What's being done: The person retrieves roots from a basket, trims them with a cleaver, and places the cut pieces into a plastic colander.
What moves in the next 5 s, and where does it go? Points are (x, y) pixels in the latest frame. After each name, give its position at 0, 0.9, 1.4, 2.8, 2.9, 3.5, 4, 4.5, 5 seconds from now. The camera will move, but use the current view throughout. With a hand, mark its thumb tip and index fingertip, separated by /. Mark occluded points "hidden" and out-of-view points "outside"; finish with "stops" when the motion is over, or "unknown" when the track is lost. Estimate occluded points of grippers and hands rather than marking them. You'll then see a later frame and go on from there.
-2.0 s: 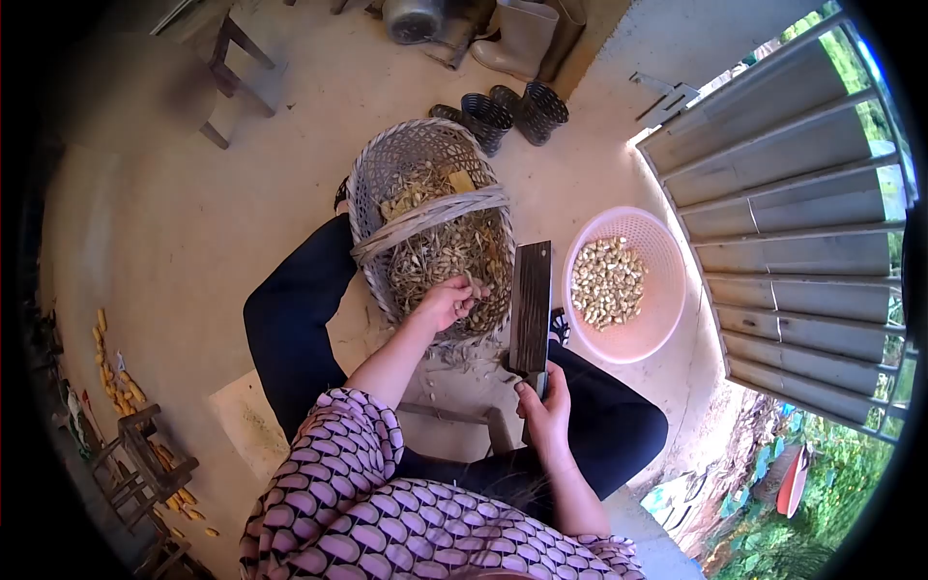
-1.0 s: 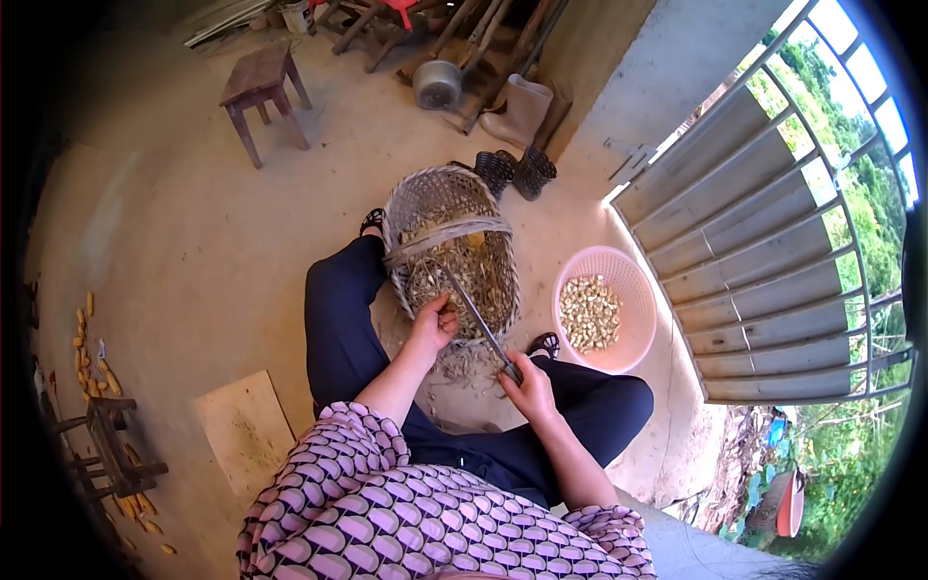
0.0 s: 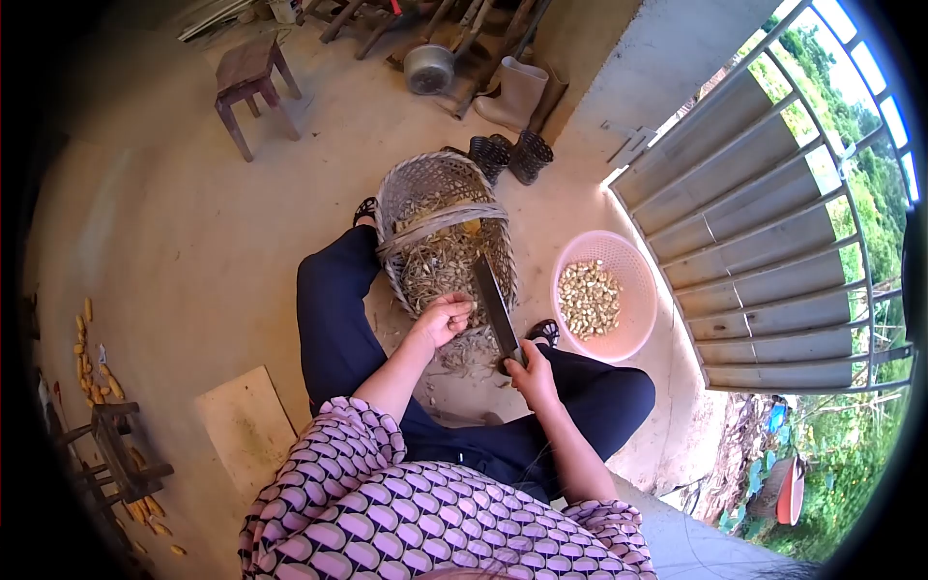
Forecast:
cleaver: (496, 310) (485, 307) (480, 309) (535, 290) (533, 291) (530, 294) (532, 290) (531, 292) (530, 281)
small root piece: (471, 306) (454, 295) (457, 310) hidden hidden hidden hidden hidden hidden
left hand: (468, 307)/(469, 297) (444, 287)/(454, 285) (455, 301)/(457, 297) (477, 290)/(481, 282) (477, 294)/(480, 285) (490, 295)/(488, 298) (486, 285)/(486, 281) (488, 284)/(484, 286) (474, 282)/(479, 274)
right hand: (507, 361)/(514, 344) (502, 363)/(509, 345) (503, 365)/(508, 346) (532, 342)/(538, 329) (532, 340)/(538, 329) (530, 340)/(536, 329) (530, 340)/(536, 329) (531, 336)/(538, 328) (527, 346)/(535, 329)

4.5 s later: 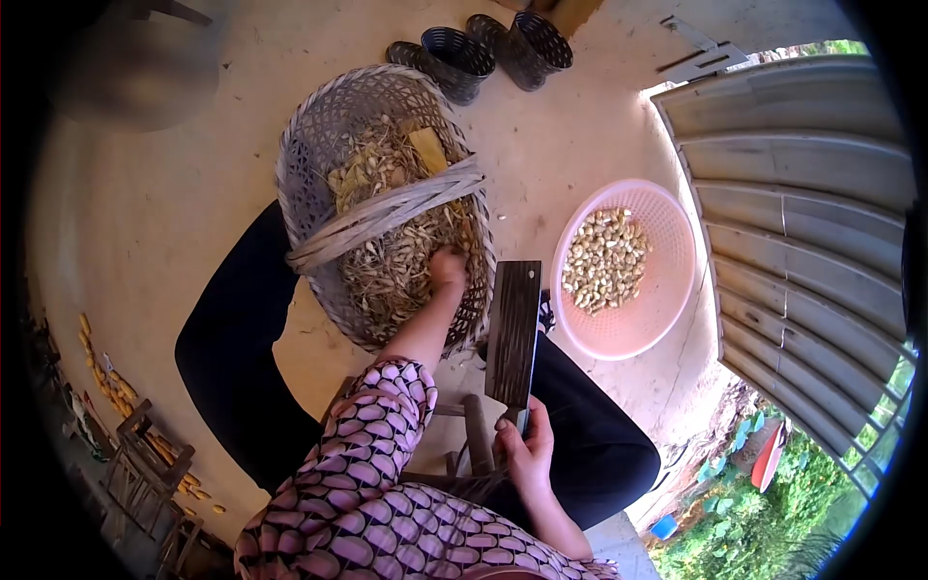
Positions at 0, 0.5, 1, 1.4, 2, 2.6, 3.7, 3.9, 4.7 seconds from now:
cleaver: (512, 335) (501, 368) (379, 455) (378, 435) (381, 440) (449, 389) (410, 405) (407, 402) (469, 381)
small root piece: hidden (428, 317) (368, 409) (369, 388) (369, 378) (390, 364) (378, 348) (382, 356) (414, 377)
left hand: (464, 252)/(459, 254) (421, 321)/(430, 305) (350, 378)/(358, 390) (349, 356)/(359, 370) (356, 353)/(358, 363) (378, 361)/(387, 349) (372, 340)/(366, 340) (375, 345)/(370, 343) (407, 376)/(421, 373)
right hand: (499, 422)/(514, 401) (489, 449)/(503, 425) (452, 495)/(445, 493) (453, 482)/(446, 477) (452, 484)/(446, 478) (470, 447)/(483, 420) (451, 464)/(458, 441) (451, 461)/(457, 436) (474, 443)/(482, 422)

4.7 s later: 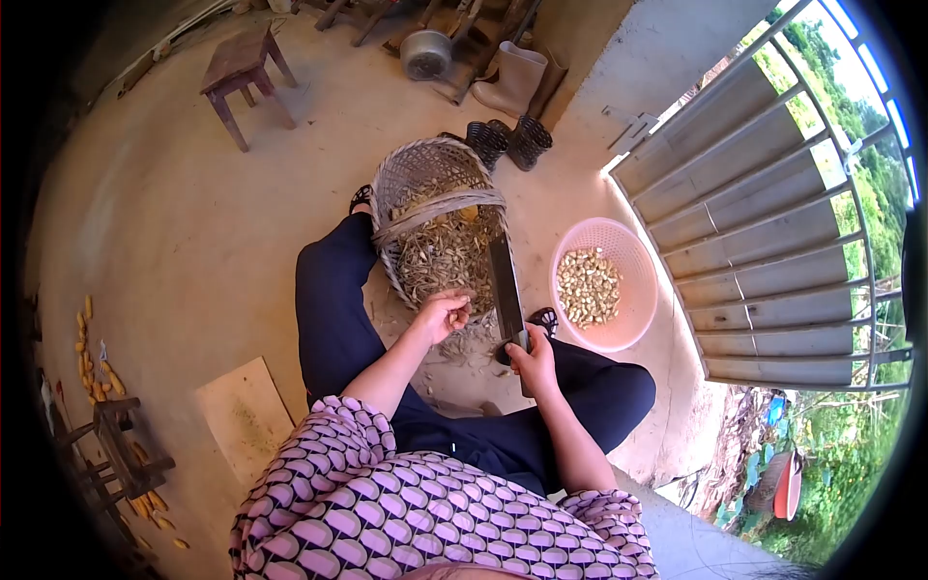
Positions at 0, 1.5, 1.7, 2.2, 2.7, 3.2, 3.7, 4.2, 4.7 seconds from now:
cleaver: (506, 290) (528, 283) (528, 283) (525, 285) (527, 280) (523, 277) (476, 301) (459, 307) (458, 308)
small root piece: hidden hidden hidden hidden hidden (464, 280) (452, 284) (439, 296) (434, 296)
left hand: (462, 296)/(472, 295) (481, 285)/(478, 280) (481, 298)/(480, 292) (488, 292)/(485, 291) (482, 304)/(480, 311) (465, 275)/(472, 272) (447, 279)/(449, 279) (434, 286)/(433, 284) (434, 287)/(431, 283)
right hand: (509, 348)/(515, 333) (525, 328)/(533, 320) (526, 327)/(533, 319) (523, 333)/(530, 323) (524, 330)/(531, 320) (519, 337)/(525, 322) (503, 366)/(509, 342) (500, 367)/(501, 347) (499, 365)/(500, 346)

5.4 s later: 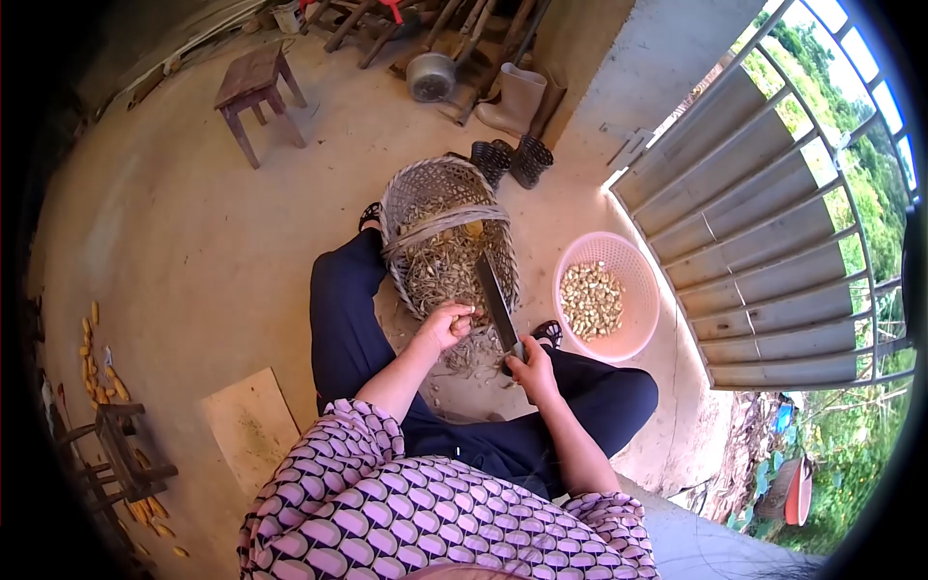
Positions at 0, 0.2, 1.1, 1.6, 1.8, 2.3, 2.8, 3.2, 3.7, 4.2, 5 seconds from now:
cleaver: (497, 304) (494, 305) (468, 312) (495, 306) (515, 297) (600, 274) (596, 281) (560, 280) (561, 283) (546, 287) (540, 292)
small root piece: (476, 312) (463, 310) (445, 302) (479, 317) (481, 314) (553, 293) hidden hidden hidden hidden hidden
left hand: (469, 306)/(468, 305) (465, 302)/(464, 302) (440, 288)/(439, 297) (478, 302)/(477, 307) (474, 307)/(485, 303) (550, 274)/(556, 276) (479, 272)/(480, 266) (474, 314)/(481, 303) (422, 273)/(429, 260) (468, 311)/(470, 291) (467, 325)/(471, 315)
right hand: (508, 358)/(516, 339) (507, 360)/(515, 340) (500, 369)/(504, 346) (506, 359)/(513, 341) (517, 350)/(522, 335) (567, 338)/(582, 327) (570, 333)/(585, 323) (548, 330)/(559, 317) (549, 335)/(561, 321) (539, 336)/(550, 323) (536, 335)/(545, 324)

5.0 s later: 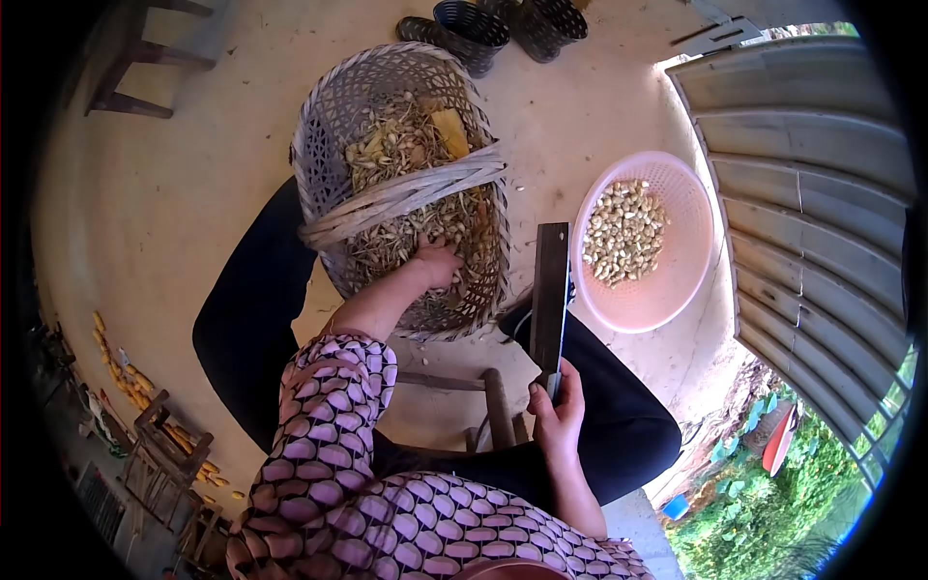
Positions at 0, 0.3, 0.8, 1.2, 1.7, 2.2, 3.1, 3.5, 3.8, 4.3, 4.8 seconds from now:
cleaver: (550, 300) (546, 305) (545, 312) (531, 320) (535, 317) (534, 306) (497, 335) (414, 329) (380, 371) (392, 395) (390, 396)
small root piece: hidden hidden hidden hidden hidden hidden (398, 273) (379, 292) (361, 317) (385, 319) (382, 318)
left hand: (450, 291)/(457, 269) (427, 303)/(437, 285) (384, 317)/(401, 297) (408, 267)/(393, 203) (418, 283)/(424, 266) (415, 254)/(414, 255) (394, 269)/(397, 266) (367, 281)/(369, 290) (354, 315)/(352, 311) (374, 289)/(376, 296) (365, 288)/(368, 293)
right hand: (533, 387)/(550, 361) (533, 392)/(549, 364) (529, 402)/(546, 373) (522, 408)/(537, 380) (523, 402)/(538, 374) (523, 394)/(539, 365) (496, 412)/(511, 384) (454, 417)/(463, 383) (438, 442)/(440, 410) (458, 452)/(460, 434) (459, 450)/(455, 437)

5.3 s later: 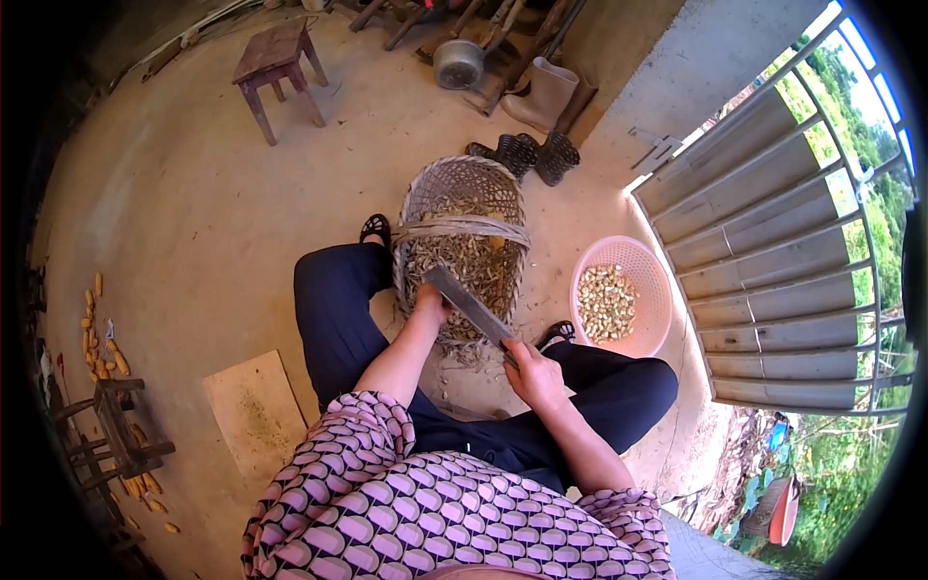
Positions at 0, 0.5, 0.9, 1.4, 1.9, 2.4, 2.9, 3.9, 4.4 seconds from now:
cleaver: (467, 306) (477, 300) (528, 289) (530, 273) (526, 277) (531, 282) (522, 284) (502, 287) (485, 302)
small root piece: (447, 302) (459, 295) (496, 295) (521, 329) (524, 336) (501, 317) (496, 300) (458, 296) (457, 291)
left hand: (435, 274)/(445, 275) (457, 283)/(460, 285) (493, 297)/(500, 282) (512, 332)/(514, 320) (515, 346)/(529, 330) (499, 321)/(506, 302) (486, 305)/(492, 294) (459, 285)/(457, 289) (456, 283)/(455, 282)
right hand: (509, 366)/(509, 343) (513, 362)/(516, 339) (531, 347)/(538, 329) (521, 343)/(541, 318) (529, 343)/(545, 321) (530, 342)/(545, 322) (526, 345)/(538, 326) (515, 350)/(524, 329) (509, 357)/(515, 337)

